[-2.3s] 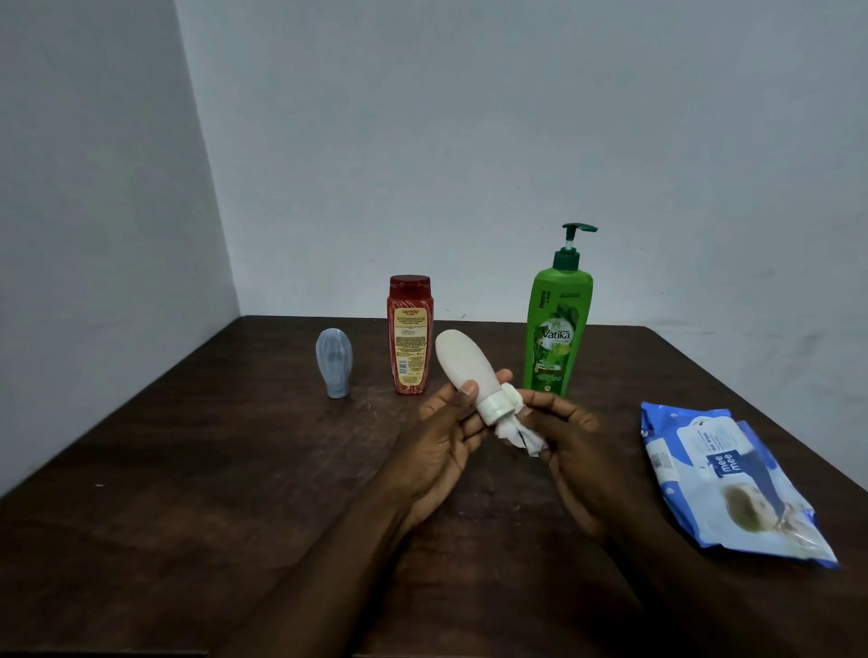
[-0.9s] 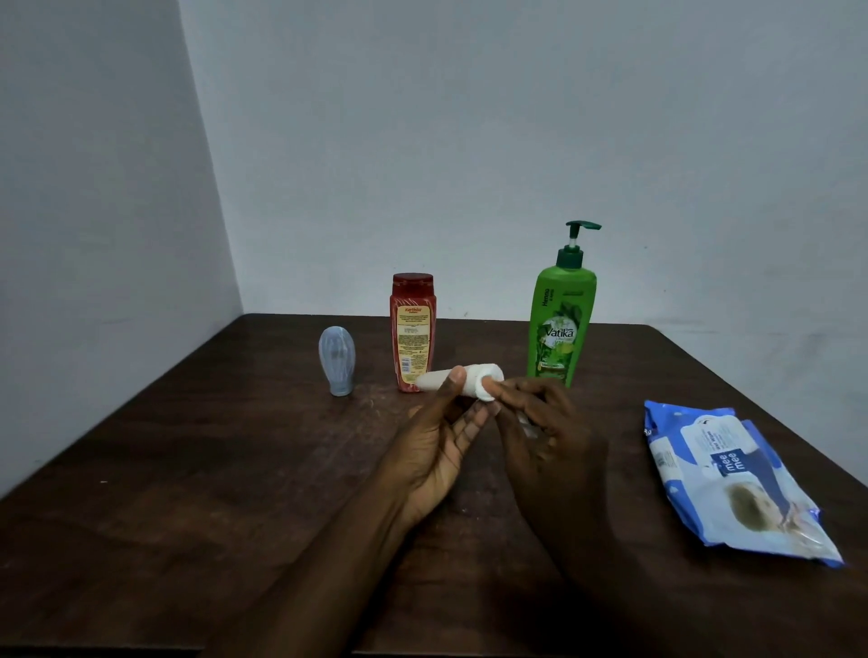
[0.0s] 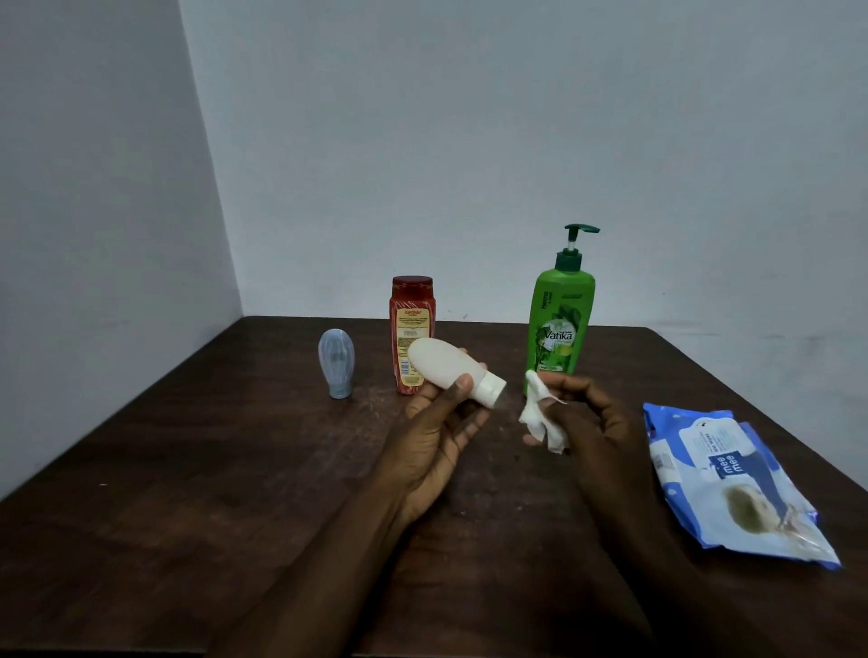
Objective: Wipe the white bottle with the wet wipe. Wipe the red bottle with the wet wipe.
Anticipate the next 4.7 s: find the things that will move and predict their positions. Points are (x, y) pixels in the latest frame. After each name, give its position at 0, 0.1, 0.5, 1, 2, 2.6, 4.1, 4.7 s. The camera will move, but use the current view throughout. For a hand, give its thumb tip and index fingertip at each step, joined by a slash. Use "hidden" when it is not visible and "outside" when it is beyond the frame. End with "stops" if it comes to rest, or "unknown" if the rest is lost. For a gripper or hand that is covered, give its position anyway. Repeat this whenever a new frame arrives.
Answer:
small white squeeze bottle: (453, 370) (461, 372) (475, 366) (482, 369) (487, 357) stops
red shampoo bottle: (412, 334) (412, 334) (412, 334) (412, 334) (412, 334) (418, 332) (447, 406) (448, 412)
white wet wipe: (542, 414) (538, 409) (518, 413) (501, 409) (500, 399) (512, 390) (479, 363) (459, 353)
left hand: (470, 386)/(469, 360) (476, 391)/(473, 366) (479, 386)/(474, 368) (476, 391)/(466, 368) (480, 383)/(468, 357) (420, 344)/(387, 320) (445, 321)/(448, 324) (440, 338)/(447, 335)
right hand: (546, 401)/(540, 377) (540, 398)/(532, 370) (505, 413)/(504, 392) (491, 408)/(491, 395) (490, 393)/(496, 372) (504, 391)/(500, 386) (500, 356)/(480, 347) (465, 363)/(459, 342)

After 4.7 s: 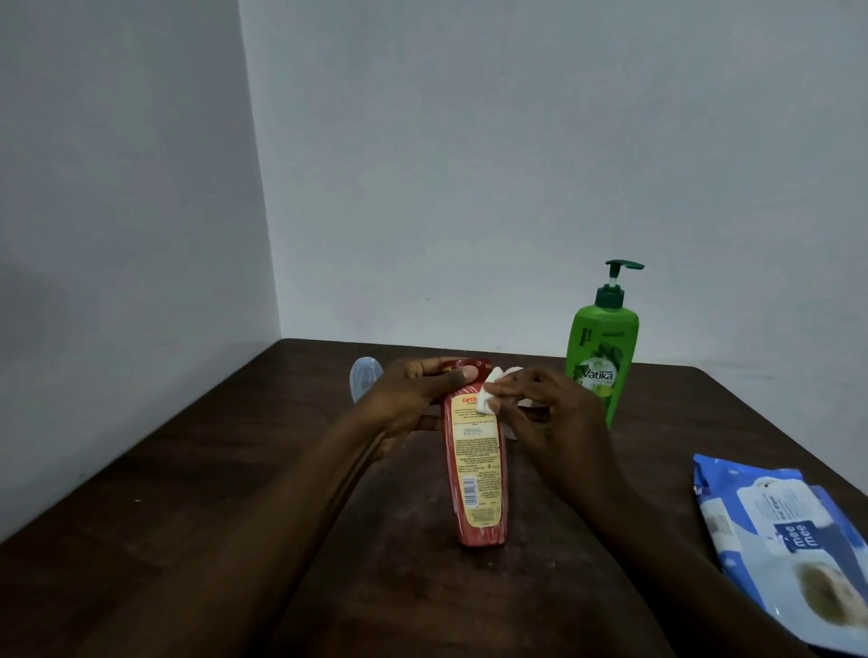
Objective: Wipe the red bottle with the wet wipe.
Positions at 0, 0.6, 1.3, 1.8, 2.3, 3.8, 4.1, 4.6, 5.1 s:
white wet wipe: (490, 392) (485, 534) (480, 381) (479, 391) (468, 506) (448, 431) (453, 496) (464, 531) (455, 455)
left hand: (470, 374)/(477, 372) (468, 368)/(470, 360) (466, 365)/(479, 371) (467, 365)/(479, 366) (466, 366)/(473, 367) (486, 365)/(481, 354) (486, 368)/(481, 354) (488, 366)/(485, 350) (489, 366)/(488, 350)
right hand: (495, 403)/(490, 380) (500, 523)/(486, 504) (487, 381)/(485, 368) (490, 428)/(476, 395) (486, 585)/(456, 521) (464, 467)/(445, 427) (473, 592)/(448, 526) (489, 625)/(462, 559) (469, 474)/(454, 449)

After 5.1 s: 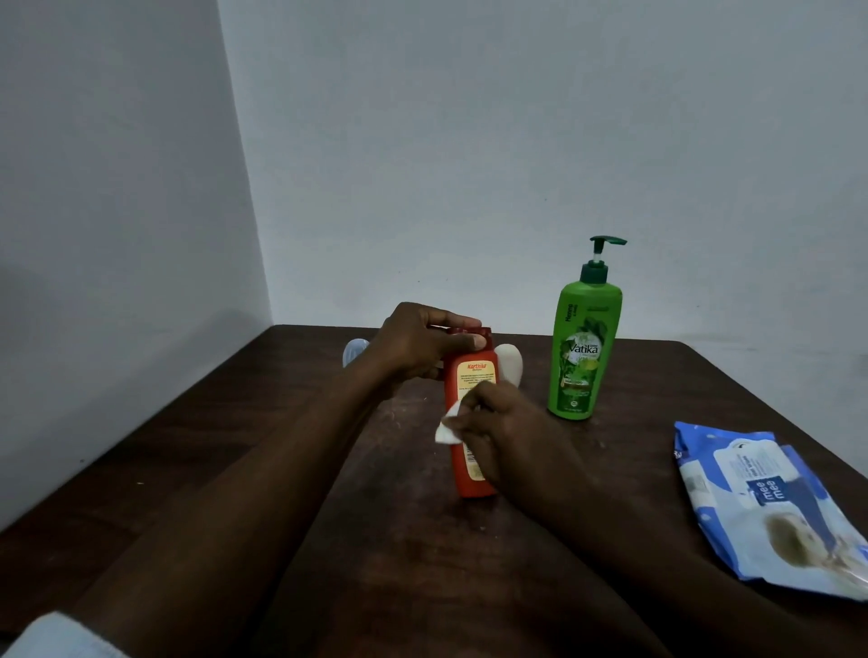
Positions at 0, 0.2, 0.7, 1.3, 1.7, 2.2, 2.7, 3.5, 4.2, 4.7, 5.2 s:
red shampoo bottle: (471, 412) (473, 414) (470, 411) (469, 412) (469, 414) (467, 411) (474, 414) (469, 417) (454, 424) (438, 418) (442, 429)
white wet wipe: (449, 426) (462, 372) (455, 461) (481, 487) (486, 378) (489, 395) (486, 495) (494, 369) (460, 374) (451, 492) (433, 417)
left hand: (480, 340)/(479, 325) (477, 339)/(479, 328) (475, 341)/(476, 325) (468, 342)/(469, 323) (468, 342)/(472, 323) (466, 342)/(469, 321) (478, 341)/(480, 322) (466, 345)/(475, 325) (467, 333)/(457, 331) (444, 331)/(436, 336) (429, 327)/(458, 333)
right hand: (463, 443)/(447, 421) (476, 379)/(466, 363) (468, 481)/(452, 459) (491, 489)/(478, 474) (495, 382)/(490, 367) (495, 402)/(494, 386) (494, 499)/(484, 484) (496, 375)/(495, 359) (467, 382)/(469, 365) (457, 498)/(452, 486) (446, 423)/(439, 407)

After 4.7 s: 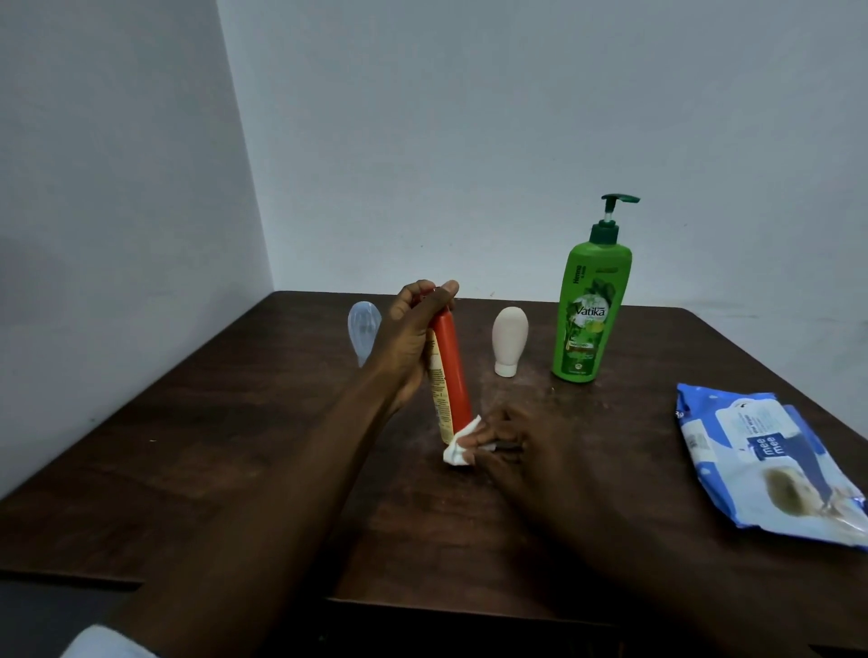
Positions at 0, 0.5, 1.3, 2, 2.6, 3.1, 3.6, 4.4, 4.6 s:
red shampoo bottle: (448, 374) (451, 386) (451, 397) (450, 385) (450, 394) stops
white wet wipe: (461, 445) (443, 372) (453, 409) (455, 428) (448, 325) (450, 357) (465, 469) (450, 329) (446, 331)
left hand: (454, 288)/(446, 294) (438, 284)/(468, 291) (417, 300)/(458, 304) (420, 293)/(460, 296) (413, 298)/(451, 297) (419, 302)/(460, 302) (419, 303)/(459, 301) (406, 303)/(447, 297) (413, 302)/(449, 298)
right hand: (467, 450)/(462, 439) (456, 378)/(450, 362) (465, 425)/(450, 406) (476, 454)/(461, 438) (454, 326)/(449, 307) (459, 359)/(453, 344) (477, 472)/(460, 462) (451, 327)/(453, 314) (450, 330)/(451, 316)

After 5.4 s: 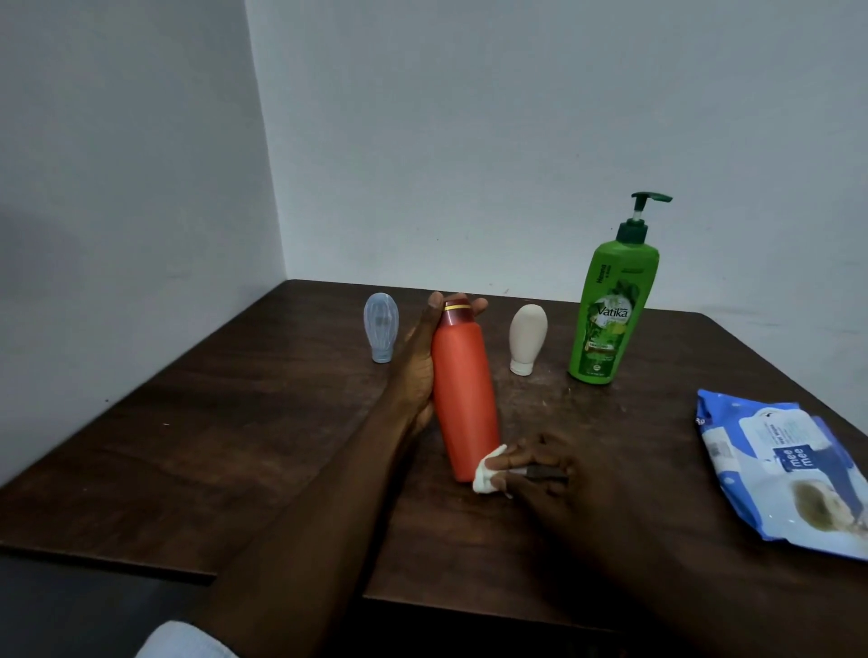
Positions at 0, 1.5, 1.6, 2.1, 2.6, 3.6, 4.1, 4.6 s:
red shampoo bottle: (465, 389) (472, 400) (474, 401) (478, 394) (480, 398) (488, 393) (487, 392) (487, 385)
white wet wipe: (488, 472) (444, 343) (466, 343) (495, 335) (495, 379) (491, 331) (490, 405) (489, 453)
left hand: (444, 294)/(473, 302) (398, 300)/(480, 299) (401, 295)/(481, 291) (426, 289)/(476, 287) (461, 312)/(465, 309) (470, 309)/(469, 307) (471, 315)/(474, 310) (443, 292)/(481, 321)
right hand: (495, 477)/(487, 471) (455, 335)/(449, 333) (474, 336)/(468, 330) (494, 328)/(491, 319) (496, 383)/(496, 364) (490, 322)/(491, 311) (502, 419)/(495, 401) (461, 444)/(454, 402)

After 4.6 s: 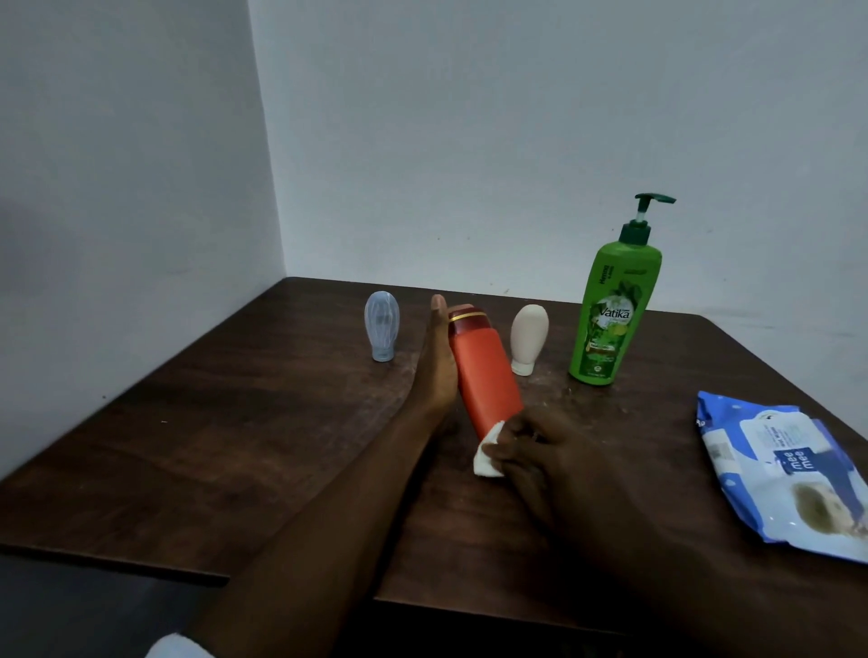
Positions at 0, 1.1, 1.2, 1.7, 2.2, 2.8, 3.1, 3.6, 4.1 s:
red shampoo bottle: (488, 385) (480, 385) (478, 386) (482, 387) (486, 397) (473, 400) (469, 385) (469, 375) (469, 384)
white wet wipe: (488, 453) (524, 421) (522, 430) (508, 392) (481, 321) (482, 430) (496, 450) (524, 393) (502, 380)
left hand: (445, 291)/(482, 321) (455, 322)/(462, 300) (453, 319)/(463, 301) (461, 305)/(467, 302) (462, 305)/(471, 308) (473, 314)/(461, 317) (462, 306)/(454, 316) (445, 321)/(443, 342) (440, 336)/(461, 361)
right hand: (460, 444)/(454, 402) (516, 432)/(517, 402) (516, 438)/(518, 409) (502, 399)/(506, 371) (483, 320)/(483, 313) (493, 446)/(483, 423) (509, 470)/(499, 442) (534, 407)/(540, 378) (524, 393)/(525, 372)

